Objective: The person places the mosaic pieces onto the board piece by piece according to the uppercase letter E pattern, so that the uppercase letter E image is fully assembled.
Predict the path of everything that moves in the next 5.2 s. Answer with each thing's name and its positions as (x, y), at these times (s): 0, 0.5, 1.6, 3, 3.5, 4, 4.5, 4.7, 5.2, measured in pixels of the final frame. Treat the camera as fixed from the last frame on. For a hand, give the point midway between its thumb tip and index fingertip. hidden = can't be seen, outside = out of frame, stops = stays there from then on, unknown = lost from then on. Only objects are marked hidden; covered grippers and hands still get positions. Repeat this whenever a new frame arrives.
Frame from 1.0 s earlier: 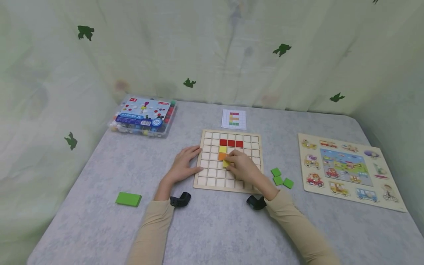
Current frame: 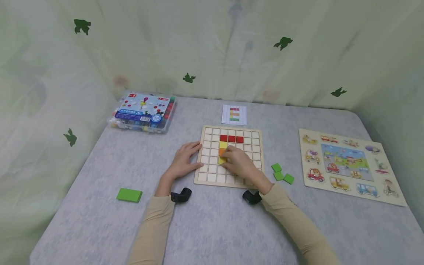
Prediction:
green square tile: (276, 168) (276, 168) (276, 167) (244, 166) (229, 170) (225, 170) (222, 169) stops
right hand: (215, 161) (229, 161) (270, 165) (238, 165) (223, 169) (219, 169) (216, 170) (216, 170) (225, 169)

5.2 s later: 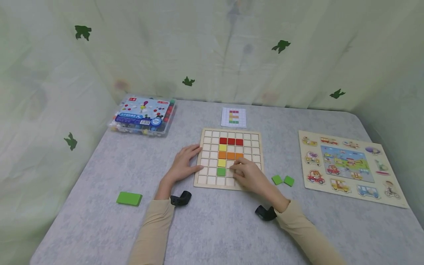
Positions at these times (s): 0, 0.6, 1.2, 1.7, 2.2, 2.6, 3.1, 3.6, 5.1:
green square tile: (277, 180) (277, 180) (276, 180) (277, 180) (269, 174) (249, 173) (234, 173) (231, 172) (230, 172)
right hand: (225, 172) (255, 170) (267, 176) (268, 179) (261, 174) (241, 173) (226, 174) (223, 173) (267, 173)

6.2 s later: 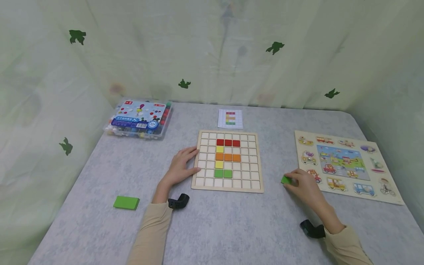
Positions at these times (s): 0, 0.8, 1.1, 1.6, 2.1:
green square tile: (286, 180) (265, 174) (253, 174) (240, 174) (237, 174)
right hand: (278, 180) (256, 174) (245, 174) (231, 175) (229, 175)

